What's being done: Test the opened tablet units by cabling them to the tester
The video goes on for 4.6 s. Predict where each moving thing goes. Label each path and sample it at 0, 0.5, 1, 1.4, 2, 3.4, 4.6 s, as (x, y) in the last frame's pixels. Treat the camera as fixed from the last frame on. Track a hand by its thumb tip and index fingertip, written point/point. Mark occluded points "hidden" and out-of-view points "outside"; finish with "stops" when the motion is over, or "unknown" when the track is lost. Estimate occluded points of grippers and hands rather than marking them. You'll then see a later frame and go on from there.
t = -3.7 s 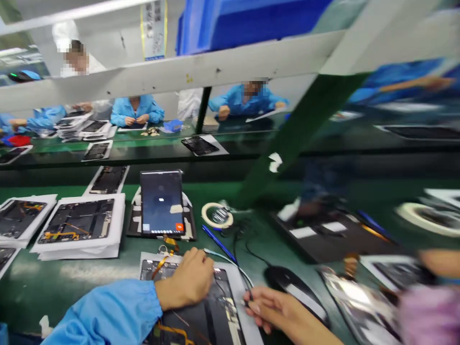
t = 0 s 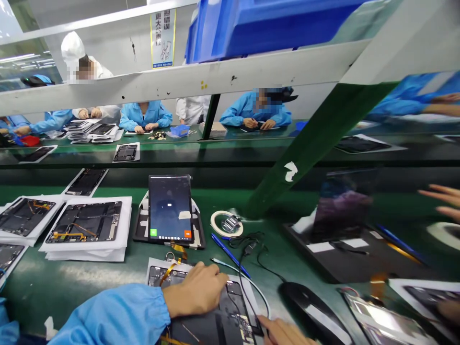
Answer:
opened tablet unit on white foam sheet: (205, 311) (203, 313) (202, 317) (202, 318) (198, 322) (198, 321) (198, 317)
black USB cable plug: (255, 326) (253, 321) (271, 324) (278, 330) hidden hidden hidden
blue pen: (230, 255) (230, 255) (230, 255) (230, 255) (230, 255) (225, 246) (264, 278)
left hand: (219, 288)/(221, 288) (221, 280)/(223, 284) (221, 275)/(221, 281) (188, 272)/(191, 252) (165, 262)/(167, 253) (182, 282)/(180, 283) (215, 308)/(219, 285)

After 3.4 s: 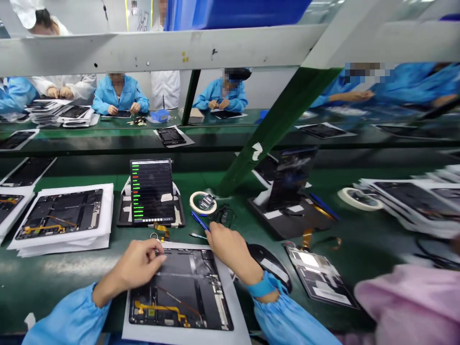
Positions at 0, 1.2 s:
blue pen: (201, 223) (232, 244)
left hand: (165, 260)/(163, 261) (193, 276)/(196, 257)
right hand: (209, 231)/(212, 235) (211, 245)/(220, 257)

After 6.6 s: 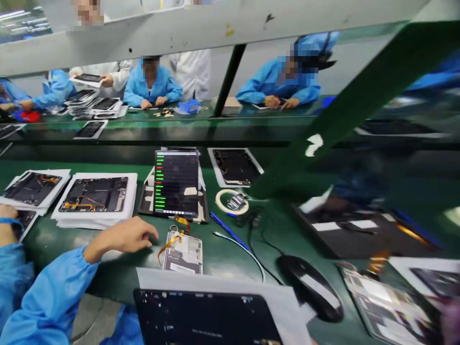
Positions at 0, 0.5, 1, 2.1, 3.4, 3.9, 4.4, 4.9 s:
opened tablet unit on white foam sheet: hidden hidden (199, 292) (192, 279) stops
orange flex ribbon cable: (167, 245) (171, 243) (175, 234) (172, 241) stops
left hand: (150, 241)/(158, 241) (149, 262)/(157, 267) (176, 237)/(174, 240) (159, 257)/(164, 264) (165, 262)/(164, 268) (164, 264)/(167, 269) stops

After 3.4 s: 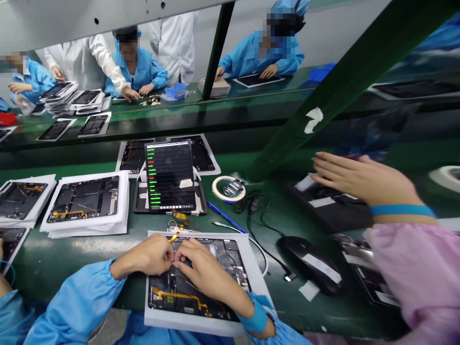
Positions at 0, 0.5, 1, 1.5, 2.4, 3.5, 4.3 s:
opened tablet unit on white foam sheet: (199, 281) (199, 281) (199, 281) (199, 281) (202, 279) (200, 270) (201, 271)
white charging cable: (248, 239) (248, 239) hidden hidden hidden (284, 287) (288, 291)
left hand: (167, 264)/(166, 271) (166, 266)/(169, 270) (169, 268)/(171, 272) (166, 268)/(171, 272) (213, 236)/(215, 239) (217, 228)/(216, 231) (219, 228)/(221, 228)
right hand: (179, 259)/(175, 266) (178, 263)/(177, 268) (172, 213)/(168, 205) (167, 206)/(165, 195) (219, 217)/(217, 220) (262, 266)/(253, 267) (265, 266)/(254, 264)

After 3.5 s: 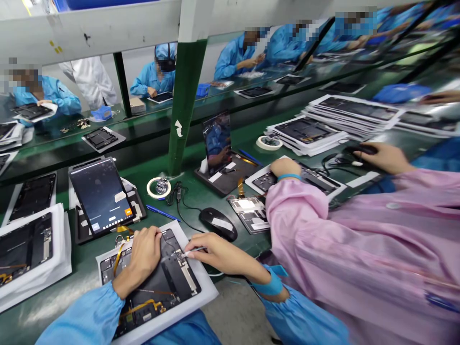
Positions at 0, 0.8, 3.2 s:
opened tablet unit on white foam sheet: (152, 282) (151, 283) (159, 293)
white charging cable: (205, 263) (208, 264) (192, 265)
left hand: (158, 234)/(160, 238) (158, 234)/(162, 233) (162, 246)/(166, 246)
right hand: (188, 253)/(185, 257) (190, 251)/(185, 254) (196, 262)/(186, 260)

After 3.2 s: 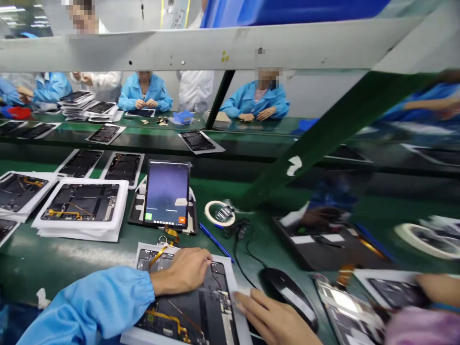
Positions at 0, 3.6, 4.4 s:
opened tablet unit on white foam sheet: (183, 302) (182, 291) (182, 289)
white charging cable: (243, 307) (224, 253) (224, 253)
left hand: (207, 262)/(210, 265) (189, 223)/(188, 210) (205, 247)/(202, 253)
right hand: (248, 307)/(233, 296) (241, 289)/(235, 284) (238, 290)/(238, 285)

